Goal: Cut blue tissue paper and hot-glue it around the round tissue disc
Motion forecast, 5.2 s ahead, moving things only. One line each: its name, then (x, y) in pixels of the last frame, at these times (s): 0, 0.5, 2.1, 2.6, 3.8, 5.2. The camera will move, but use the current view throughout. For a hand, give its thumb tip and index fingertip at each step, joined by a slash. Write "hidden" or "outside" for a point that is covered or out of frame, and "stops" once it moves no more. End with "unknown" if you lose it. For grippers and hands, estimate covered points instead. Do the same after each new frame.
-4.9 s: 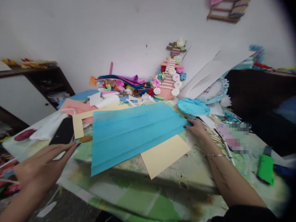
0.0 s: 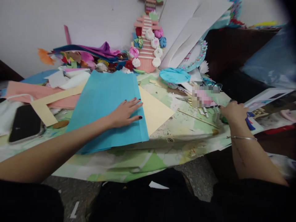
large blue tissue paper sheet: (109, 108) (108, 103) (120, 97) (105, 101) (104, 106) (104, 106)
green utility knife: (233, 110) (235, 108) (240, 110) (190, 119) (163, 138) (169, 153)
left hand: (140, 116)/(142, 104) (145, 114)/(144, 102) (145, 113)/(144, 102) (146, 113)/(144, 101) (159, 128)/(159, 136) (150, 135)/(150, 138)
right hand: (219, 107)/(234, 105) (232, 109)/(241, 110) (238, 105)/(233, 111) (191, 114)/(185, 119) (158, 144)/(158, 140) (164, 161)/(160, 159)

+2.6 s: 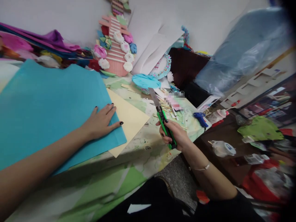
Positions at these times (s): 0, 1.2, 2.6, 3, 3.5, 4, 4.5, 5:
large blue tissue paper sheet: (51, 111) (47, 121) (47, 121) (47, 121) (50, 119) (52, 118) (54, 116) (54, 117)
green utility knife: (165, 125) (140, 151) (147, 165) (148, 171) (148, 175) (150, 175) (152, 172) (150, 170)
left hand: (119, 121)/(116, 108) (135, 139)/(136, 149) (125, 150)/(125, 154) (105, 148)/(106, 146) (109, 144)/(120, 135) (110, 139)/(119, 131) (122, 130)/(123, 127) (121, 130)/(123, 125)
right hand: (165, 120)/(160, 125) (134, 160)/(135, 154) (143, 177)/(139, 175) (156, 183)/(146, 164) (156, 189)/(146, 169) (158, 189)/(148, 170) (160, 185)/(151, 169) (157, 182)/(150, 166)

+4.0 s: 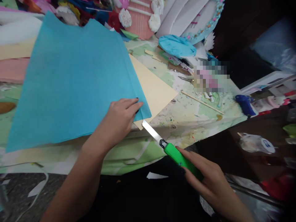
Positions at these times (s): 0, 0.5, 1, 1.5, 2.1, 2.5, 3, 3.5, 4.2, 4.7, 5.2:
large blue tissue paper sheet: (78, 77) (80, 77) (80, 77) (80, 79) (82, 79) stops
green utility knife: (176, 154) (179, 152) (177, 149) (173, 148) (168, 147) (167, 141) (164, 137) (172, 141) (169, 143) (164, 139) (166, 140)
left hand: (135, 110)/(143, 104) (146, 103)/(147, 101) (146, 103)/(147, 98) (147, 102)/(146, 96) (149, 101)/(148, 98) (151, 103)/(149, 97) (152, 102)/(147, 90) (146, 100)/(148, 91) (138, 94)/(141, 90) (141, 95)/(142, 91) (147, 98)/(141, 89)
right hand: (184, 169)/(175, 149) (188, 166)/(179, 148) (185, 162)/(177, 146) (181, 164)/(175, 143) (175, 163)/(170, 142) (174, 155)/(170, 137) (170, 151)/(167, 133) (179, 155)/(174, 136) (176, 159)/(172, 140) (168, 154)/(168, 135) (171, 154)/(170, 135)

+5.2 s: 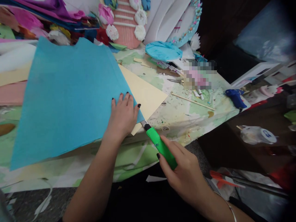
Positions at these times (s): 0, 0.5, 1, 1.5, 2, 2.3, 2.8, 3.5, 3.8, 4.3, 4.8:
green utility knife: (157, 142) (158, 137) (162, 140) (154, 134) (160, 136) (165, 139) (154, 135) (154, 129) (158, 132) (155, 131) (147, 123)
left hand: (138, 104)/(132, 96) (138, 106)/(132, 95) (136, 104)/(133, 96) (136, 104)/(133, 96) (135, 104)/(133, 96) (135, 104)/(134, 96) (133, 103)/(131, 94) (131, 105)/(131, 96) stops
right hand: (163, 155)/(160, 137) (166, 149)/(162, 132) (170, 152)/(165, 135) (160, 146)/(157, 129) (167, 149)/(163, 132) (172, 152)/(167, 135) (161, 147)/(158, 130) (159, 139)/(157, 123) (165, 141)/(161, 126) (160, 140)/(157, 126) (150, 131)/(149, 117)

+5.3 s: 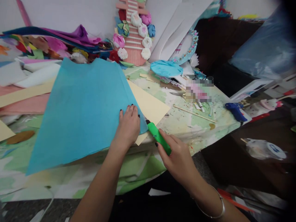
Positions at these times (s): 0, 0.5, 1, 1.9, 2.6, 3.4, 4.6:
green utility knife: (156, 134) (161, 138) (154, 131) (166, 131) (176, 131) (160, 129) (149, 120)
left hand: (137, 116)/(137, 107) (137, 116)/(137, 107) (137, 116)/(137, 106) (140, 116)/(137, 107) (140, 133)/(142, 132) (133, 112)/(135, 110) (133, 102)/(131, 93)
right hand: (161, 143)/(158, 129) (167, 148)/(163, 133) (157, 140)/(155, 127) (170, 139)/(168, 127) (181, 141)/(180, 128) (165, 137)/(161, 126) (150, 127)/(150, 124)

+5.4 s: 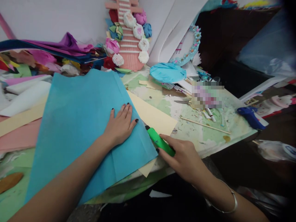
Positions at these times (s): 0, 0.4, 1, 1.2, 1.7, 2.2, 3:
green utility knife: (158, 139) (159, 141) (153, 132) (156, 133) (154, 133) (149, 125) (158, 127)
left hand: (135, 119)/(132, 107) (135, 118)/(131, 106) (136, 118)/(131, 106) (136, 118)/(131, 106) (136, 118)/(130, 106) (135, 118)/(131, 106) (142, 132)/(140, 114)
right hand: (161, 148)/(158, 137) (164, 150)/(160, 138) (154, 140)/(152, 129) (160, 141)/(157, 131) (156, 141)/(154, 129) (151, 132)/(150, 125) (161, 134)/(158, 125)

